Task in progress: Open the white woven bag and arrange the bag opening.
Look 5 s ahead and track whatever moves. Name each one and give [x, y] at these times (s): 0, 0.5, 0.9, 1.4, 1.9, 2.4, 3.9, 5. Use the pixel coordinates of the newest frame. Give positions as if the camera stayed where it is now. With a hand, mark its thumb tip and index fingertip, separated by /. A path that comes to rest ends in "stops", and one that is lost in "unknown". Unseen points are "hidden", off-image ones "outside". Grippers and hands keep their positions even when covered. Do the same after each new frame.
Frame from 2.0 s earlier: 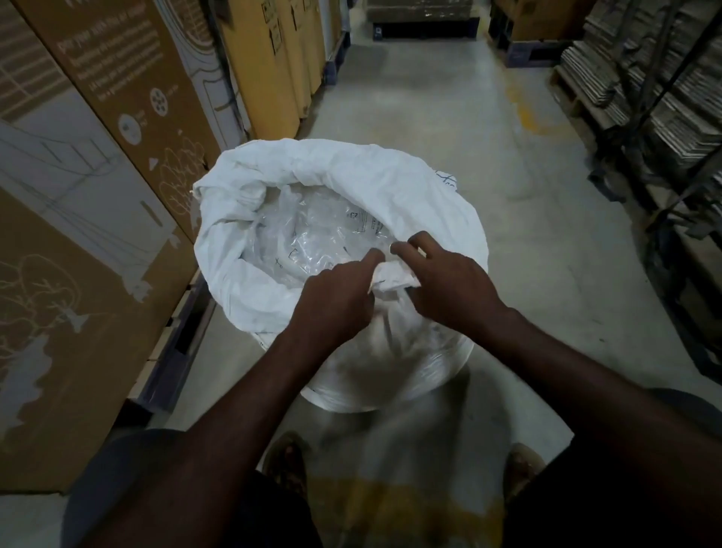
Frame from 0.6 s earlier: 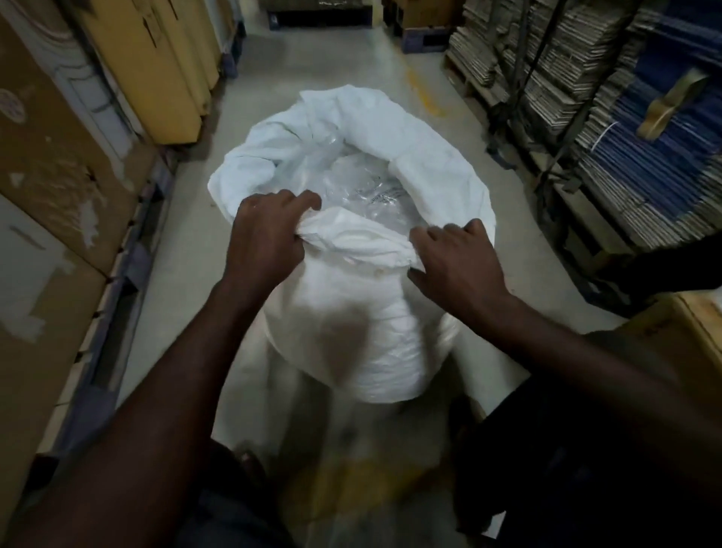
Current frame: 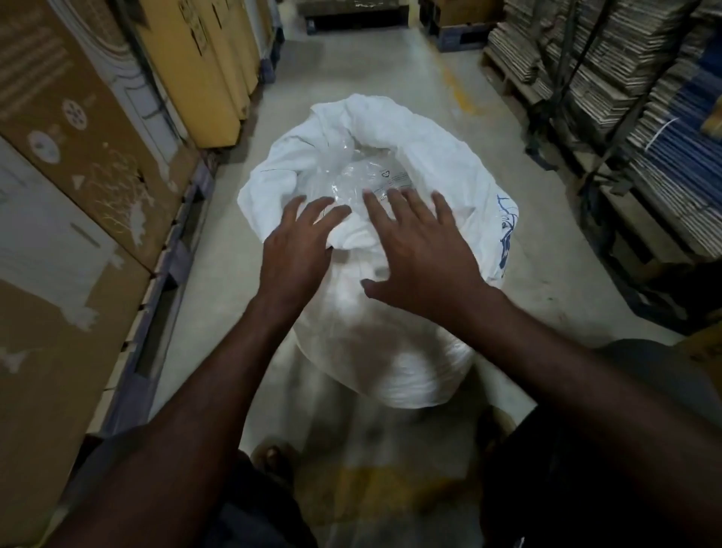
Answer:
left hand: [322, 239]/[344, 205] [329, 232]/[346, 204] [333, 239]/[333, 224] [352, 283]/[329, 259] [339, 262]/[342, 230] [360, 282]/[351, 258] [361, 299]/[353, 282] [362, 283]/[356, 264]
right hand: [368, 283]/[378, 192] [404, 222]/[370, 192] [379, 261]/[358, 191] [408, 243]/[392, 234] [392, 258]/[376, 231] [388, 297]/[362, 235] [461, 274]/[425, 230] [399, 307]/[392, 256]

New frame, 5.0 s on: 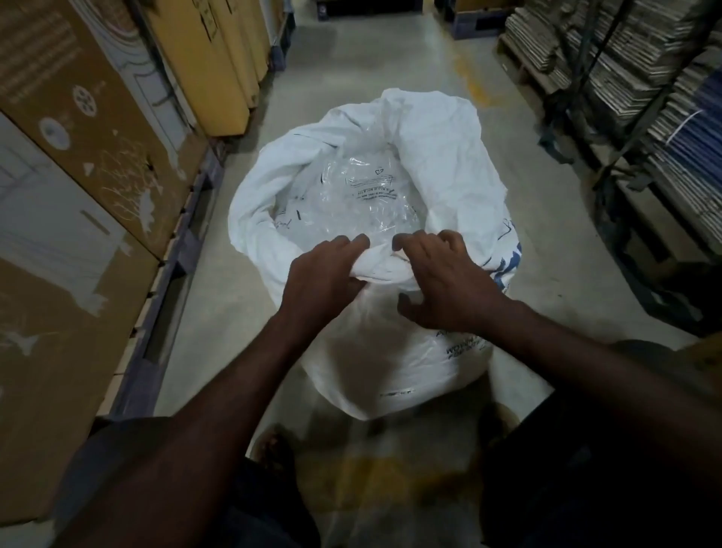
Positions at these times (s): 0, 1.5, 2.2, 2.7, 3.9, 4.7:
white woven bag: [378, 249] [369, 259] [362, 269] [362, 273] [368, 271] [375, 265]
left hand: [367, 276]/[361, 256] [316, 265]/[319, 262] [323, 320]/[331, 265] [348, 320]/[353, 252] [330, 280]/[333, 258] [342, 295]/[341, 262]
right hand: [404, 301]/[398, 250] [440, 330]/[433, 322] [354, 322]/[356, 302] [404, 289]/[391, 288] [365, 322]/[355, 252] [402, 300]/[378, 245]

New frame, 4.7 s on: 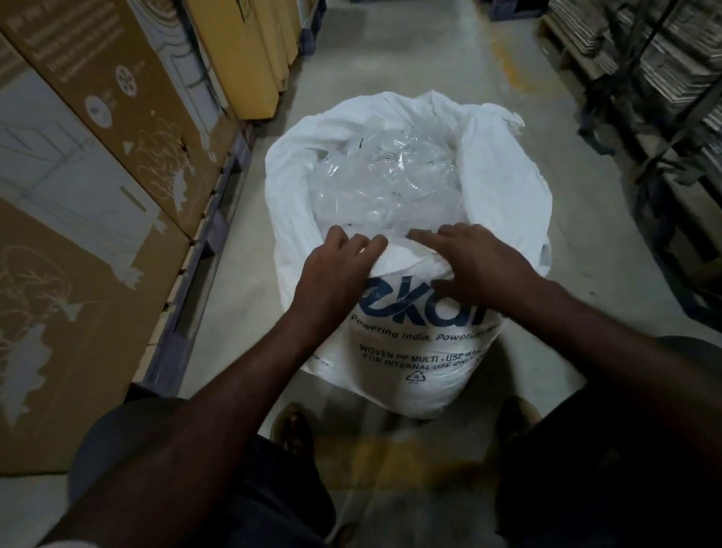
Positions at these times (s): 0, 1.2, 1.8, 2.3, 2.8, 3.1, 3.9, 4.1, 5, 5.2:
white woven bag: [406, 249] [383, 260] [397, 261] [397, 262] [397, 263] [405, 261] [400, 269] [405, 273] [398, 271] [407, 269]
left hand: [372, 277]/[372, 244] [330, 260]/[337, 252] [355, 282]/[369, 258] [341, 277]/[362, 247] [370, 298]/[370, 263] [357, 310]/[365, 289] [383, 316]/[387, 271] [402, 313]/[392, 274] [402, 310]/[401, 288] [416, 272]/[438, 249]
right hand: [432, 284]/[410, 228] [427, 319]/[420, 312] [405, 299]/[394, 271] [383, 290]/[387, 245] [394, 305]/[373, 269] [423, 296]/[407, 274] [511, 278]/[487, 254] [528, 275]/[516, 252] [478, 306]/[474, 272] [509, 283]/[514, 248]

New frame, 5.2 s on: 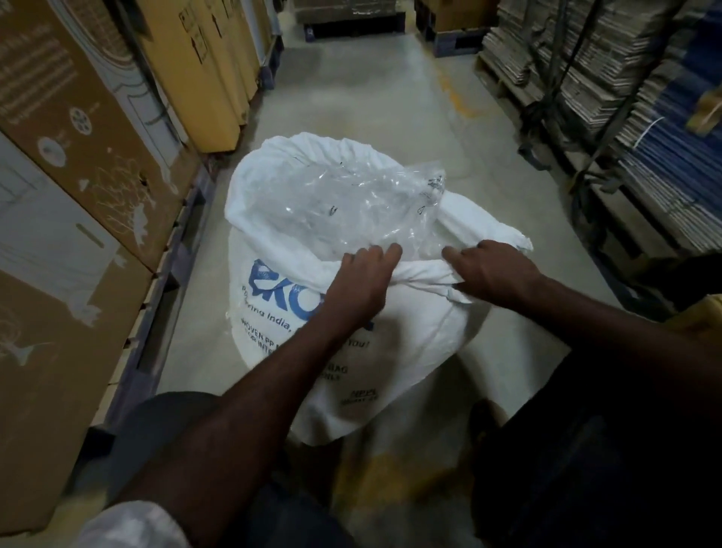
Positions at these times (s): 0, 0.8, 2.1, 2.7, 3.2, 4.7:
white woven bag: [361, 282] [372, 280] [371, 286] [373, 283] [362, 278] [341, 276]
left hand: [369, 284]/[386, 261] [296, 314]/[309, 273] [346, 311]/[337, 290] [347, 326]/[334, 285] [322, 287]/[353, 256] [350, 308]/[366, 299]
right hand: [454, 288]/[454, 256] [342, 296]/[338, 280] [380, 330]/[371, 316] [412, 304]/[403, 288] [384, 310]/[383, 285] [416, 329]/[384, 287]

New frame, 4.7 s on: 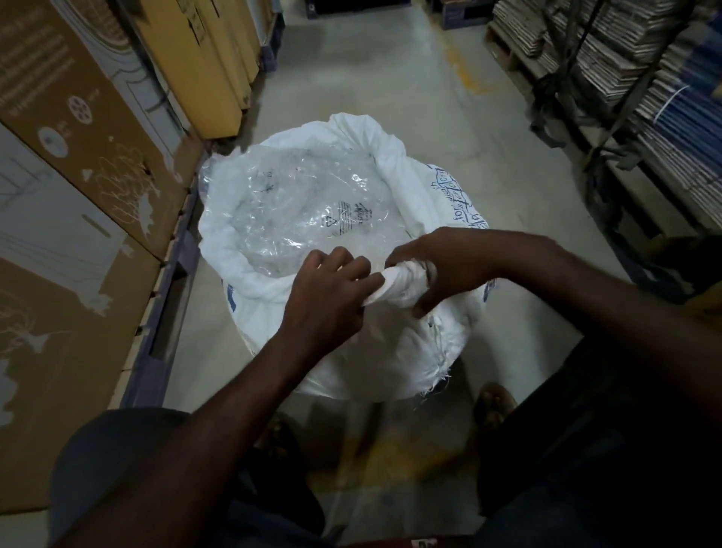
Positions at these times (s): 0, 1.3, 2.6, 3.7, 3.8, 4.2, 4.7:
white woven bag: [342, 262] [314, 258] [320, 281] [312, 290] [312, 292] [316, 286] [322, 285]
left hand: [352, 294]/[368, 285] [290, 268]/[278, 240] [370, 341]/[365, 318] [412, 316]/[383, 291] [401, 326]/[388, 312] [424, 344]/[437, 321] [351, 263]/[344, 247]
right hand: [418, 315]/[386, 272] [401, 259]/[388, 256] [387, 276]/[386, 269] [420, 289]/[414, 254] [417, 299]/[406, 261] [423, 285]/[428, 239] [456, 246]/[445, 230]

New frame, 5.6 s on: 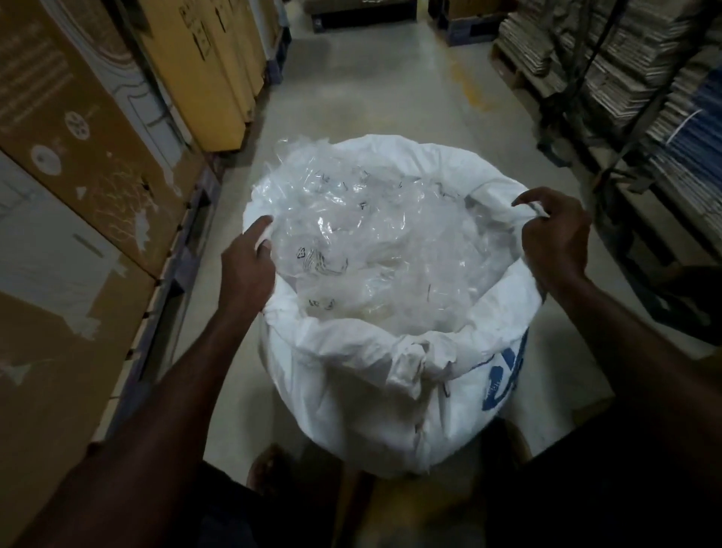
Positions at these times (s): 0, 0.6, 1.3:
white woven bag: [393, 303] [415, 328] [420, 331]
left hand: [263, 245]/[271, 220] [281, 245]/[275, 224] [404, 277]/[408, 236]
right hand: [524, 221]/[514, 206] [509, 262]/[517, 229] [423, 281]/[432, 236]

